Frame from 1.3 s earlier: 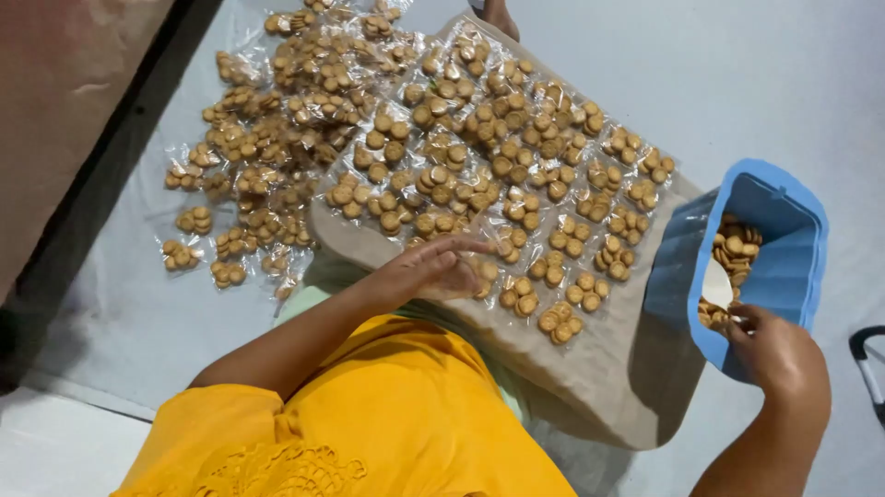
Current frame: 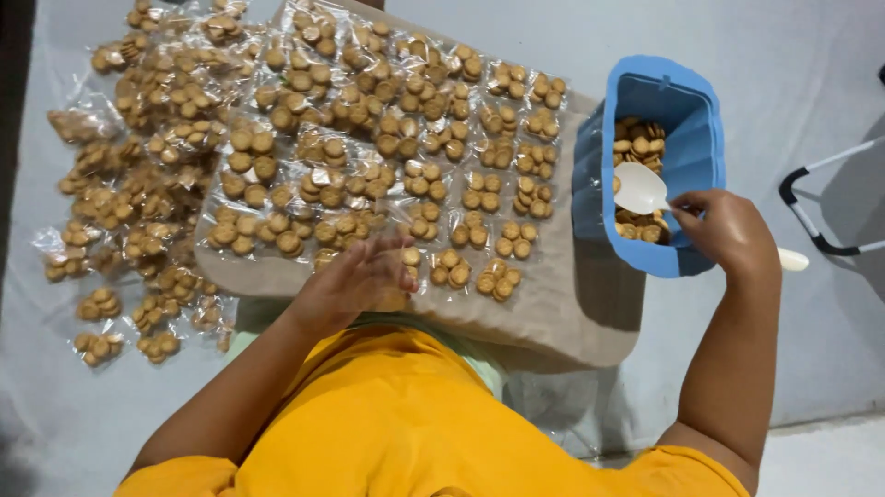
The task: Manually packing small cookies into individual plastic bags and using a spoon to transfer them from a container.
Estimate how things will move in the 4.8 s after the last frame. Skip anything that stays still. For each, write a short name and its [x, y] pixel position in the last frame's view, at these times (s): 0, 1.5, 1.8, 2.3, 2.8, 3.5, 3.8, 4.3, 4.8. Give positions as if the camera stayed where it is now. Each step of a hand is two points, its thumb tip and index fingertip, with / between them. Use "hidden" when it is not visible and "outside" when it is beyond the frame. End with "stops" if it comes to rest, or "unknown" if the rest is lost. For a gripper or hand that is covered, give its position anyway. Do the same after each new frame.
white plastic spoon: [666, 206] [585, 213] [530, 212] [484, 255] [491, 240] [675, 179] [722, 204] [645, 211] [642, 219]
clear plastic bag with cookies: [387, 265] [431, 280] [434, 281] [437, 281] [437, 255] [394, 212] [381, 210] [383, 215] [376, 225]
left hand: [360, 243]/[409, 243] [419, 242]/[462, 256] [420, 234]/[461, 242] [425, 237]/[458, 237] [426, 276]/[439, 228] [382, 239]/[384, 214] [376, 238]/[370, 217] [369, 230]/[376, 210] [368, 237]/[373, 217]
right hand: [676, 217]/[678, 210] [609, 229]/[595, 208] [552, 218]/[543, 219] [485, 265]/[472, 209] [500, 245]/[488, 229] [673, 216]/[673, 207] [699, 226]/[723, 196] [673, 206]/[642, 208] [667, 215]/[640, 218]

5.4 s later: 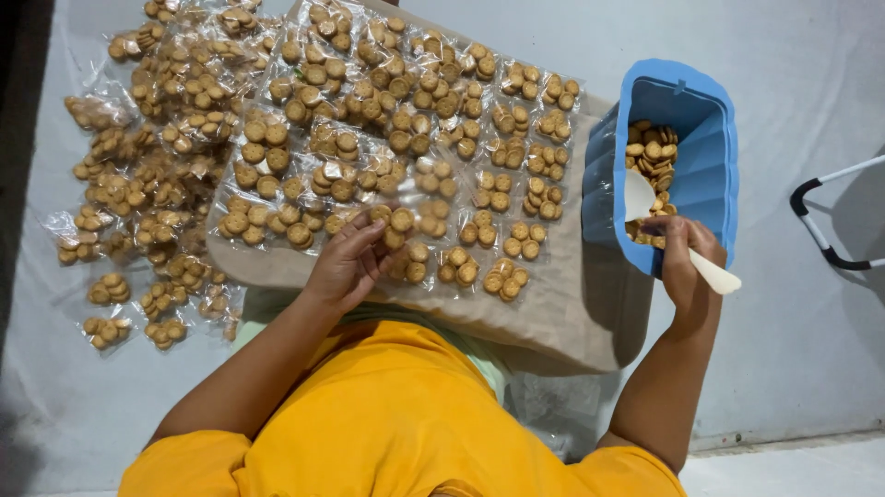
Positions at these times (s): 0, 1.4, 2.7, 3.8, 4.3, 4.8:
white plastic spoon: [661, 225] [673, 230] [674, 203] [673, 236] [574, 241] [545, 248]
clear plastic bag with cookies: [401, 215] [406, 220] [407, 216] [416, 231] [426, 238] [435, 242]
left hand: [381, 218]/[390, 204] [382, 228]/[393, 211] [379, 229]/[396, 213] [397, 236]/[411, 216] [409, 239]/[418, 220] [418, 251]/[424, 224]
right hand: [675, 222]/[642, 226] [712, 237]/[676, 234] [707, 204]/[673, 203] [729, 258]/[687, 241] [622, 252]/[578, 244] [590, 261]/[546, 256]

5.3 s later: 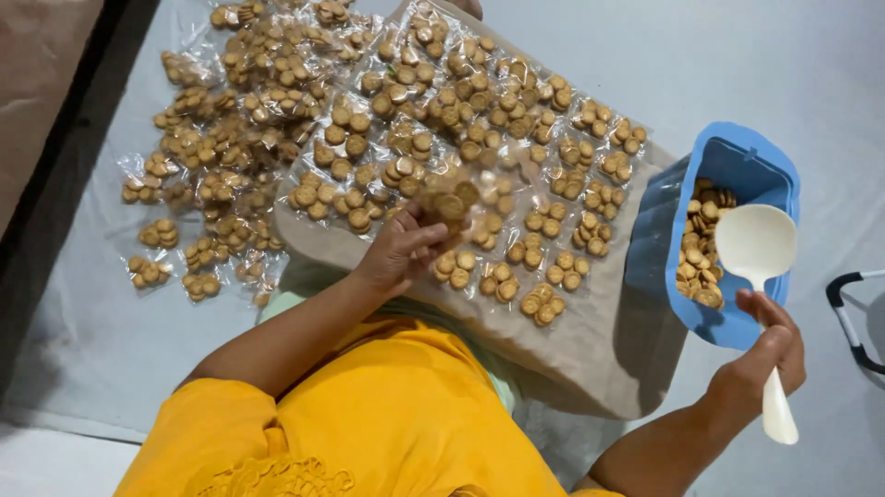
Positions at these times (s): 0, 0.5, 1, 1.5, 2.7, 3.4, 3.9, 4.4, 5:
white plastic spoon: [759, 290] [718, 281] [718, 281] [713, 283] [746, 293] [581, 273] [766, 286] [708, 278] [708, 278]
clear plastic bag with cookies: [456, 203] [445, 210] [437, 206] [444, 213] [465, 249] [469, 256] [457, 223] [452, 230] [474, 266]
left hand: [442, 234]/[447, 198] [438, 230]/[440, 196] [427, 213]/[437, 193] [434, 227]/[440, 191] [455, 258]/[468, 232] [465, 258]/[471, 235] [449, 247]/[456, 210] [445, 245]/[450, 214] [482, 280]/[477, 255]
right hand: [775, 335]/[759, 297] [733, 301]/[709, 286] [733, 290]/[712, 288] [746, 292]/[708, 277] [815, 337]/[768, 306] [621, 292]/[574, 278] [764, 309]/[758, 284] [708, 337]/[817, 348] [488, 278]/[494, 261]

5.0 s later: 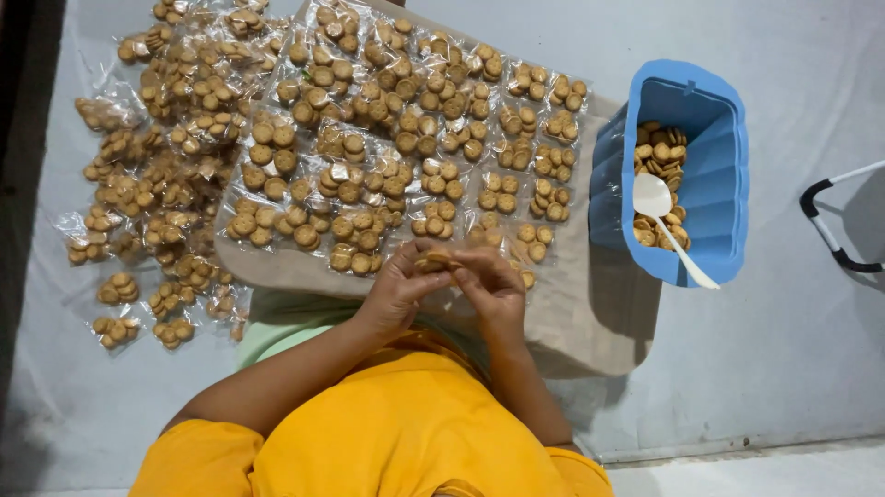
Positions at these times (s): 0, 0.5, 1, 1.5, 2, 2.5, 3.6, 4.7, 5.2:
clear plastic bag with cookies: [440, 262] [457, 283] [461, 284] [460, 257] [466, 262] [486, 204] hidden hidden hidden
left hand: [450, 275]/[441, 251] [455, 270]/[459, 259] [443, 264]/[459, 254] [445, 267]/[446, 233] [447, 283]/[453, 249] [467, 210]/[471, 166] unknown
right hand: [456, 272]/[459, 254] [466, 276]/[465, 266] [496, 285]/[476, 279] [512, 284]/[504, 261] [483, 273]/[501, 235] [518, 269]/[549, 225] [772, 365]/[776, 365] [660, 409]/[661, 418] unknown

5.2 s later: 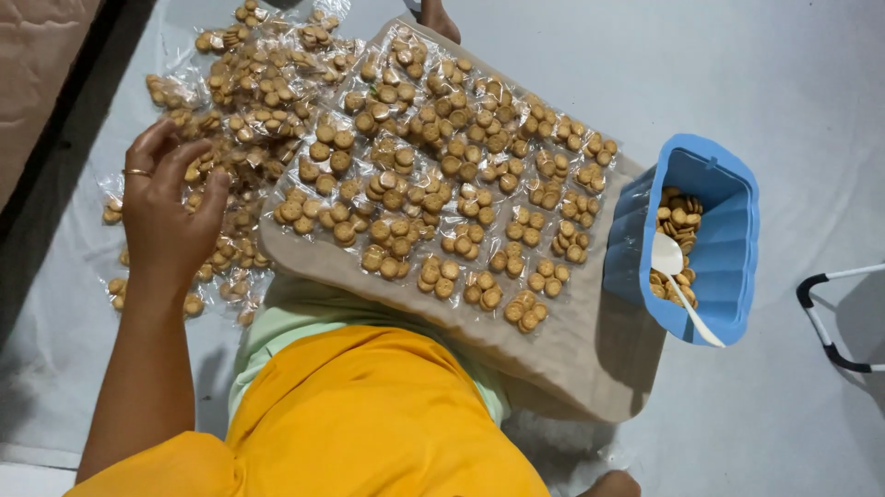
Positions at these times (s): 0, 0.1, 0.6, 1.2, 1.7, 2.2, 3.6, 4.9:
empty clear plastic bag: hidden hidden [680, 313] [403, 222] [413, 223] [414, 228] [440, 268] [449, 270]
empty clear plastic bag: hidden hidden hidden hidden [443, 315] [542, 314] stops
left hand: [220, 178]/[212, 152] [223, 179]/[215, 152] [474, 339]/[490, 262] [380, 213]/[382, 192] [416, 254]/[425, 244] [402, 259]/[408, 252] [424, 267]/[414, 269] [412, 273]/[416, 215]

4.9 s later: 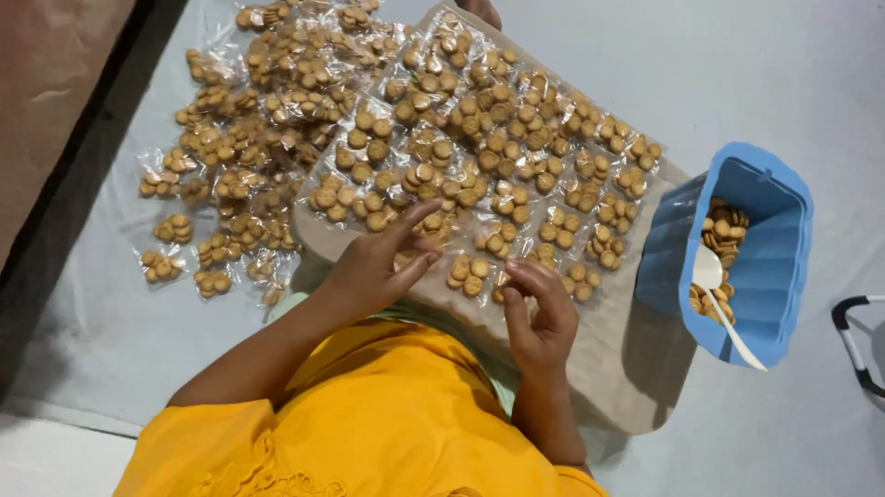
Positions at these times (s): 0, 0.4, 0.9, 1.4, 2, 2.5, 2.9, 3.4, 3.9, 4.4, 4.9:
white plastic spoon: [718, 305] [718, 305] [718, 305] [718, 305] [718, 305] [718, 296] [761, 267] [743, 257] [737, 255] [720, 260] [744, 284]
empty clear plastic bag: [473, 260] [467, 268] [457, 263] [451, 273] [483, 305] [439, 240] [444, 232] [448, 233] stops
left hand: [435, 261]/[443, 202] [448, 274]/[465, 225] [427, 254]/[433, 247] [415, 255]/[441, 212] [465, 322]/[485, 272] [415, 245]/[457, 234] [417, 242]/[458, 233] [421, 244]/[459, 234] [421, 244]/[458, 235] [422, 245]/[460, 238] [436, 248]/[467, 242]
right hand: [503, 289]/[505, 266] [466, 272]/[470, 259] [481, 290]/[486, 275] [472, 305]/[469, 275] [496, 339]/[492, 324] [730, 320]/[765, 318] [815, 292]/[800, 293] [792, 282]/[778, 282] [773, 285]/[761, 280] [757, 292]/[744, 284] [813, 336]/[799, 328]

